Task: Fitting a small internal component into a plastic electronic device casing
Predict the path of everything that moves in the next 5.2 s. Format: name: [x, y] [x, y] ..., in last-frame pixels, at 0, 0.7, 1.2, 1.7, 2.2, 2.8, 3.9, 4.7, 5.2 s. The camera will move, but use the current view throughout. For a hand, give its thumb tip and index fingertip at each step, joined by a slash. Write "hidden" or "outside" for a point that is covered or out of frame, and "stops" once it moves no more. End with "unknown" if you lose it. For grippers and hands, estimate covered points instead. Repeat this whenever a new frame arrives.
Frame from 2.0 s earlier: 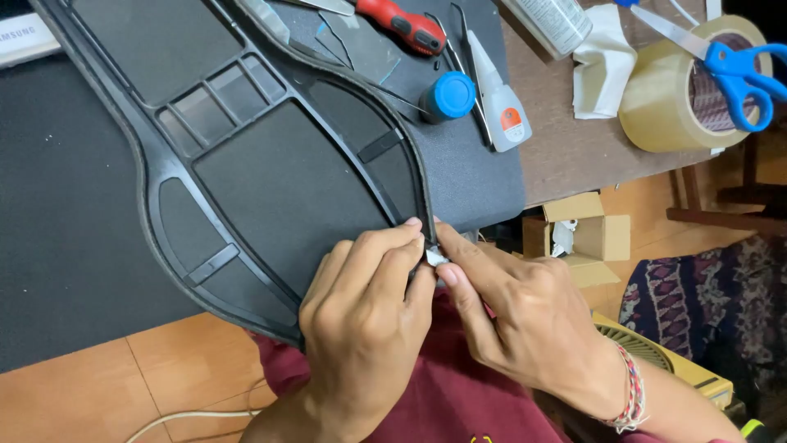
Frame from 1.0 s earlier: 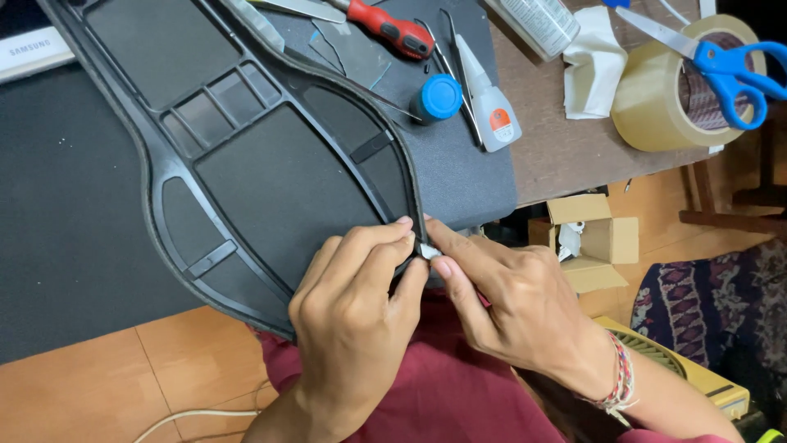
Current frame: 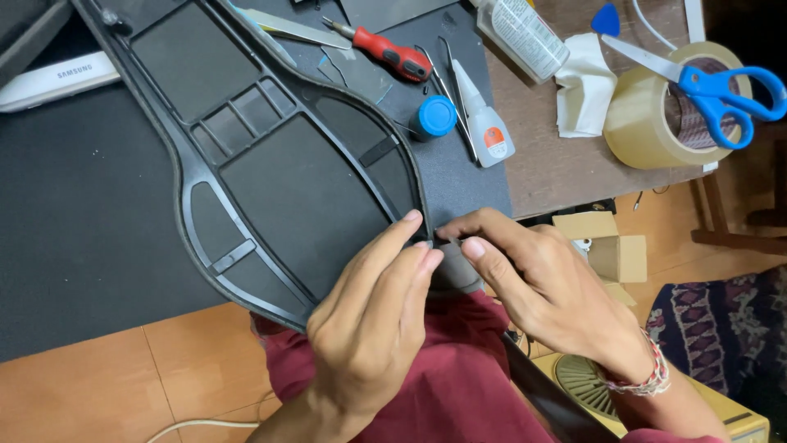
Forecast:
black plastic casing frame: [252, 148] [272, 143] [305, 136] [265, 144] [257, 154] [251, 159] [264, 161] [267, 161] [248, 171]
small utility knife: [457, 244] [502, 254] [539, 262] [499, 282] [502, 279] [508, 283] [483, 253] [474, 254] [504, 248]
left hand: [433, 250]/[424, 247] [473, 289]/[528, 245] [564, 335]/[489, 201] [430, 246]/[422, 212] [397, 282]/[388, 230] [379, 293]/[385, 280] [419, 288]/[384, 287] [443, 315]/[354, 311] [437, 328]/[413, 306]
right hand: [471, 242]/[443, 241] [504, 267]/[467, 204] [533, 273]/[501, 188] [470, 311]/[427, 249] [457, 300]/[425, 226] [458, 301]/[456, 285] [449, 252]/[452, 260] [431, 252]/[453, 246] [458, 251]/[444, 193]

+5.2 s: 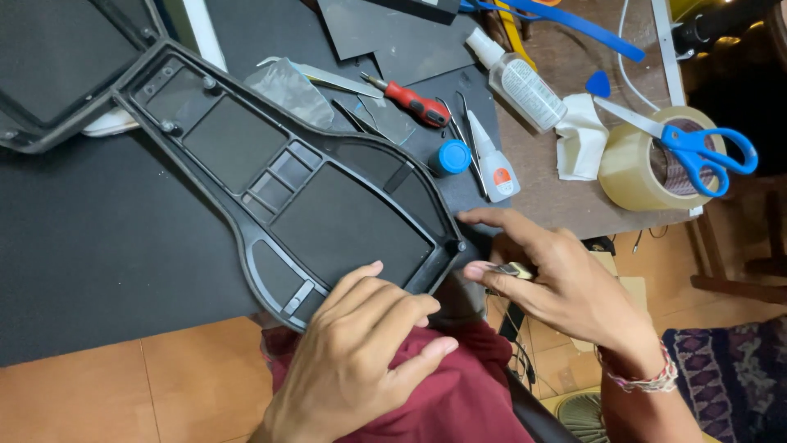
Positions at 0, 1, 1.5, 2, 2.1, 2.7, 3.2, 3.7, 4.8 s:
small utility knife: [510, 271] [501, 268] [497, 268] [497, 270] [494, 270] [497, 269] stops
left hand: [451, 337]/[431, 316] [425, 281]/[428, 244] [382, 256]/[401, 267] [400, 252]/[389, 292] [378, 250]/[379, 304] [407, 243]/[406, 262] [412, 263]/[415, 261] [407, 244]/[385, 292] [416, 241]/[407, 266]

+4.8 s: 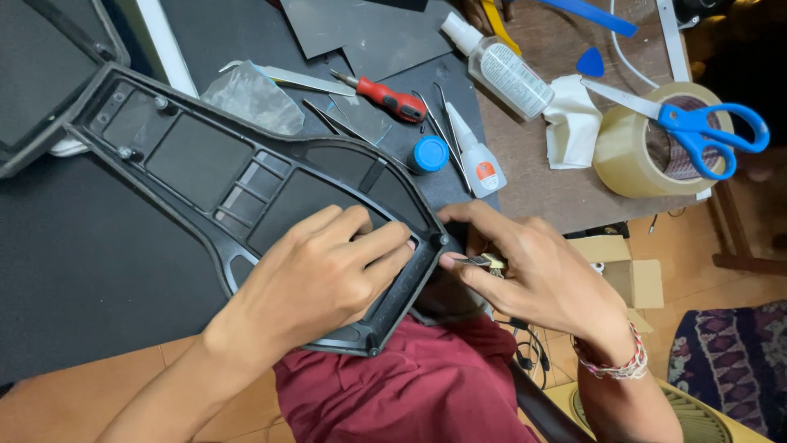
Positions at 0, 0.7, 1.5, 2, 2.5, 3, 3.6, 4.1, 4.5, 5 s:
black plastic casing frame: [268, 202] [265, 204] [266, 208] [269, 206] [266, 204] [261, 207] [263, 208] [244, 225] [242, 219] [238, 225]
small utility knife: [484, 262] [482, 263] [484, 263] [488, 264] [487, 264] [482, 263] [474, 268] [444, 335] [405, 343] [372, 363]
left hand: [388, 240]/[380, 267] [381, 248]/[378, 266] [378, 247]/[377, 268] [363, 266]/[376, 264] [328, 254]/[369, 258] [340, 255]/[382, 242] [368, 258]/[375, 261] [335, 305]/[321, 321] [231, 352]/[229, 364] [345, 350]/[343, 349]
right hand: [446, 262]/[438, 220] [443, 262]/[436, 224] [444, 264]/[436, 222] [444, 266]/[439, 225] [442, 264]/[436, 225] [440, 263]/[435, 228] [433, 277]/[436, 230] [398, 321]/[396, 316] [383, 369]/[377, 318] [390, 373]/[359, 328]

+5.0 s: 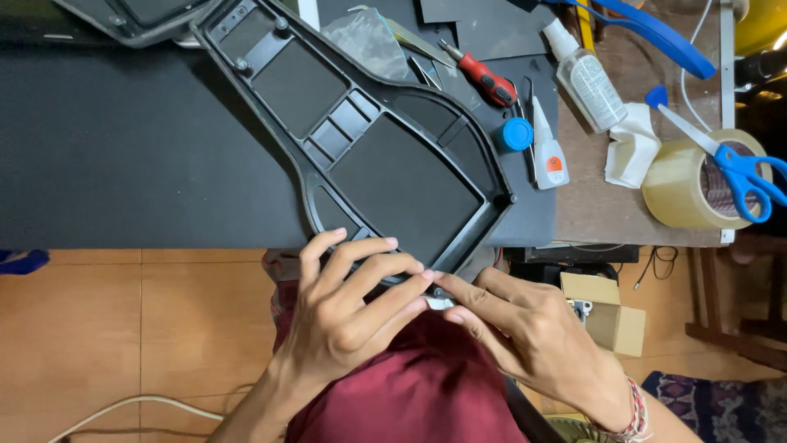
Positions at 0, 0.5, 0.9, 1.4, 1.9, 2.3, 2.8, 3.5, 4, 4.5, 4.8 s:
black plastic casing frame: [354, 145] [386, 183] [376, 192] [381, 204] [344, 233] [298, 160] [300, 169] [298, 186] [296, 199] stops
small utility knife: [443, 304] [488, 293] [463, 249] [440, 220] [484, 219] [476, 226] [452, 225] stops
left hand: [426, 284]/[427, 281] [485, 326]/[471, 326] [308, 193]/[185, 125] [292, 186]/[225, 103] [362, 118]/[429, 63] [402, 184]/[485, 127] [422, 227]/[433, 203] [425, 211]/[434, 202] [433, 212]/[437, 204] stops
right hand: [457, 317]/[438, 269] [492, 299]/[472, 268] [460, 255]/[443, 235] [441, 230]/[426, 213] [481, 227]/[474, 196] [477, 235]/[483, 237] [461, 240]/[453, 204] [454, 231]/[450, 200] stops

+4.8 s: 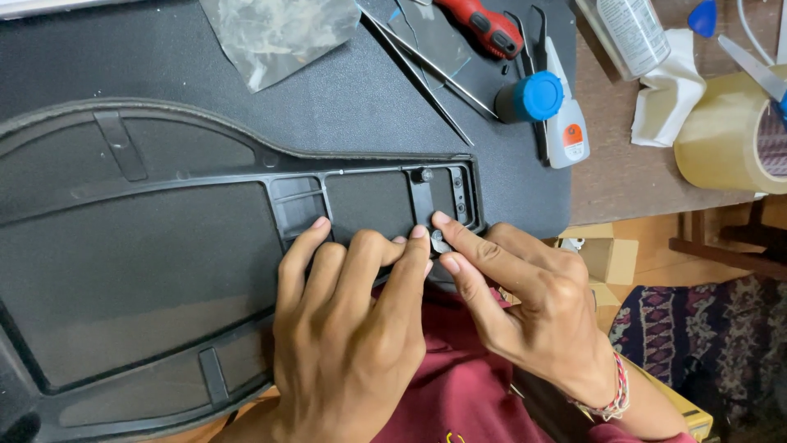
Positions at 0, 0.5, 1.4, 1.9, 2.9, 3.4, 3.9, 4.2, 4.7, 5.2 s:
black plastic casing frame: [215, 256] [215, 257] [214, 267] [214, 270] [240, 222] [275, 206] [284, 209] [270, 255] [262, 265] [265, 265]
small utility knife: [441, 244] [440, 244] [436, 242] [439, 241] [466, 266] [485, 286] [484, 281] [503, 257] [484, 240] [480, 237]
left hand: [417, 243]/[423, 236] [416, 245]/[426, 240] [422, 249]/[424, 244] [423, 247]/[426, 242] [427, 261]/[428, 256] [462, 276]/[445, 271] [476, 277]/[453, 265] [484, 259]/[466, 240] [480, 244]/[462, 226] [487, 245]/[466, 225]
right hand: [449, 260]/[438, 215] [446, 257]/[442, 215] [443, 251]/[436, 221] [441, 255]/[438, 222] [460, 281]/[455, 242] [493, 302]/[498, 282] [494, 297]/[507, 292] [492, 277]/[502, 240] [487, 253]/[486, 231] [486, 255]/[480, 235]

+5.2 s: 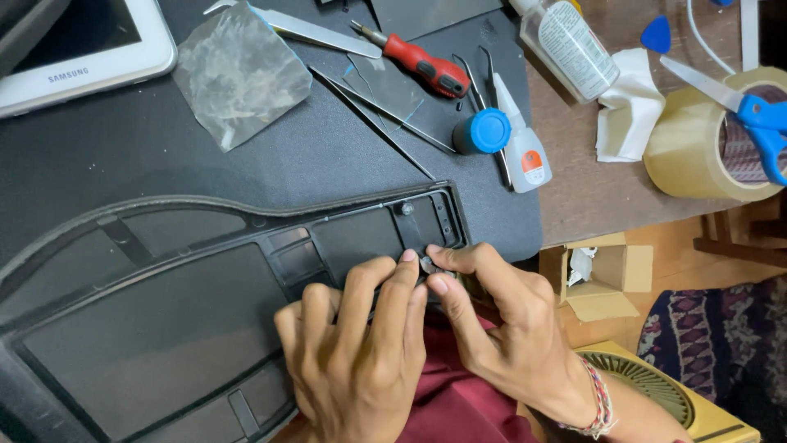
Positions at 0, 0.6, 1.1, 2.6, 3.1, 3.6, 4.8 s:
black plastic casing frame: [224, 310] [228, 311] [227, 312] [223, 277] [236, 277] [229, 290] [314, 338]
small utility knife: [437, 267] [426, 262] [440, 270] [467, 245] [461, 246] [462, 233] [453, 239]
left hand: [425, 280]/[412, 259] [425, 279]/[416, 270] [433, 280]/[418, 261] [426, 235]/[424, 230] [426, 236]/[423, 230] [426, 242]/[419, 226] [341, 246]/[387, 190]
right hand: [441, 284]/[438, 265] [435, 276]/[442, 270] [446, 285]/[441, 269] [453, 251]/[446, 210] [448, 251]/[444, 212] [447, 233]/[449, 218] [452, 253]/[458, 229]

